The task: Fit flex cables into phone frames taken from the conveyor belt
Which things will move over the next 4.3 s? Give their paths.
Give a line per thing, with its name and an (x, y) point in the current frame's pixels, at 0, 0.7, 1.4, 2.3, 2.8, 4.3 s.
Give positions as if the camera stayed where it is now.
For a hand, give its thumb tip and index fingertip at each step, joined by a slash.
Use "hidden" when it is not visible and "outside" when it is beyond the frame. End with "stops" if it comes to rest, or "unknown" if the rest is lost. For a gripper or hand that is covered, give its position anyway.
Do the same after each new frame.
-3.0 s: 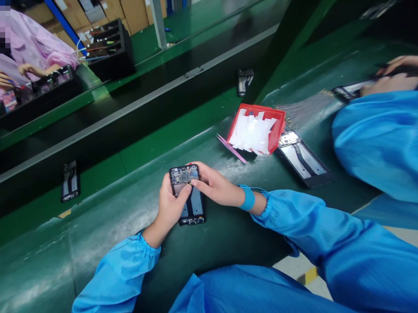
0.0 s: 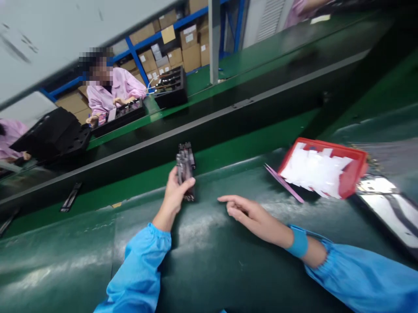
black phone frame with flex cable: (185, 176) (230, 183) (231, 183) (227, 184) (227, 182) (244, 193)
white backing strip: hidden (236, 210) (227, 205) (278, 167) hidden hidden
left hand: (193, 178)/(180, 166) (216, 199)/(215, 192) (221, 195)/(215, 184) (220, 196)/(213, 182) (220, 196)/(211, 179) (227, 200)/(220, 189)
right hand: (226, 208)/(219, 203) (232, 200)/(227, 201) (226, 205)/(223, 205) (297, 161)/(296, 161) (233, 210)/(219, 204) (234, 202)/(228, 199)

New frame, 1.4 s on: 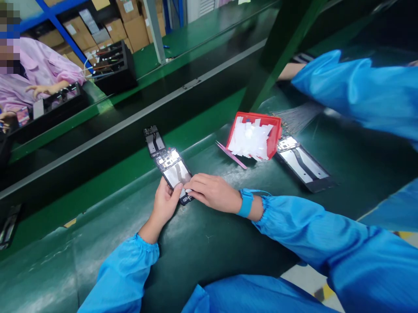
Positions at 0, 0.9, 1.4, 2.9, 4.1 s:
black phone frame with flex cable: (175, 176) (175, 177) (170, 177) (186, 187) (188, 177)
white backing strip: (189, 191) (224, 145) hidden hidden hidden
left hand: (182, 183)/(177, 173) (182, 184)/(175, 171) (181, 185)/(172, 170) (187, 187)/(181, 178) (176, 183)/(168, 175)
right hand: (189, 192)/(186, 192) (236, 136)/(235, 137) (194, 196)/(180, 194) (194, 187)/(188, 186) (199, 171)/(198, 155)

